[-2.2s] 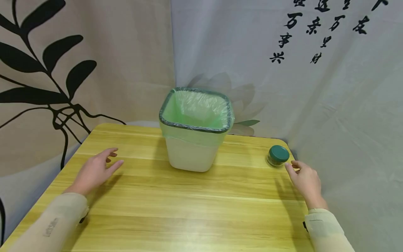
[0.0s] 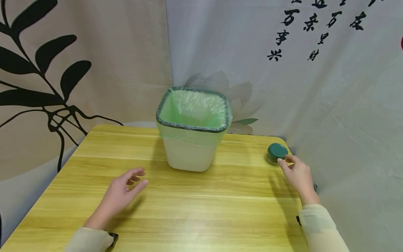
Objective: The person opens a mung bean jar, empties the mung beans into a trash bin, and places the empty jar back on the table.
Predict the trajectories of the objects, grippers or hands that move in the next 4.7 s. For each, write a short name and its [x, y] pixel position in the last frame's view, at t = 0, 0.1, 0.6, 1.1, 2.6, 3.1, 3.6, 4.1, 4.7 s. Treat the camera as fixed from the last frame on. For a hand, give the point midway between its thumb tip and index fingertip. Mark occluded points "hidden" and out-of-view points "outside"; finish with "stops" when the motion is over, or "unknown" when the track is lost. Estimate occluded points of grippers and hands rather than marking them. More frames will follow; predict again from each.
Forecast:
left hand: [142, 176] [144, 177] [148, 180] [151, 181] stops
right hand: [278, 157] [278, 156] [278, 150] [276, 150] [269, 148] stops

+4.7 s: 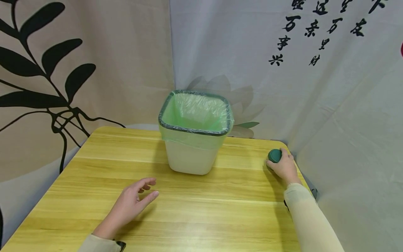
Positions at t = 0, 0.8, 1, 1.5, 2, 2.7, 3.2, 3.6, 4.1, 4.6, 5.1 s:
right hand: [271, 154] [275, 154] [277, 154] [278, 154] [279, 152] [280, 151] [280, 151] [278, 149] [276, 149] [273, 149] [269, 150]

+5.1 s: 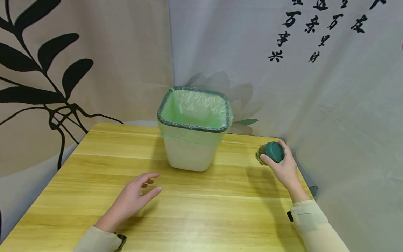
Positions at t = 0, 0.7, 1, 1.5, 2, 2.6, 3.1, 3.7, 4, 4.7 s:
glass jar of mung beans with green lid: [270, 153] [264, 154] [261, 155] [257, 157] [255, 158] [249, 160] [243, 162] [237, 166] [234, 167] [224, 169]
left hand: [157, 181] [160, 178] [165, 177] [172, 179] [176, 179] [185, 179] [196, 180] [202, 181] stops
right hand: [268, 147] [261, 147] [258, 148] [255, 150] [252, 152] [246, 154] [240, 157] [234, 160] [230, 161] [220, 163]

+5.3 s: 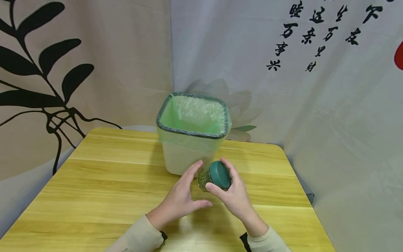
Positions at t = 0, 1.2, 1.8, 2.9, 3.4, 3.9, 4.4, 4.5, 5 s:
glass jar of mung beans with green lid: [214, 176] [209, 180] [208, 181] [208, 182] [208, 183] [207, 183] [206, 185] stops
right hand: [211, 170] [204, 173] [203, 174] [202, 176] [203, 176] [204, 176] [214, 171] [214, 171] [210, 172]

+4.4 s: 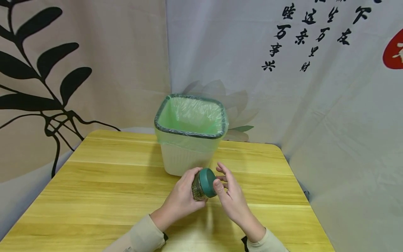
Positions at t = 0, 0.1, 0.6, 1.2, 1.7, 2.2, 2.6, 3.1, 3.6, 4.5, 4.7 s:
left hand: [200, 184] [200, 185] [200, 186] [200, 187] [199, 188] [199, 187] [199, 189] [199, 190] [199, 191] stops
right hand: [212, 170] [212, 170] [208, 171] [201, 174] [200, 175] [199, 176] [198, 178] [197, 178] [197, 179] stops

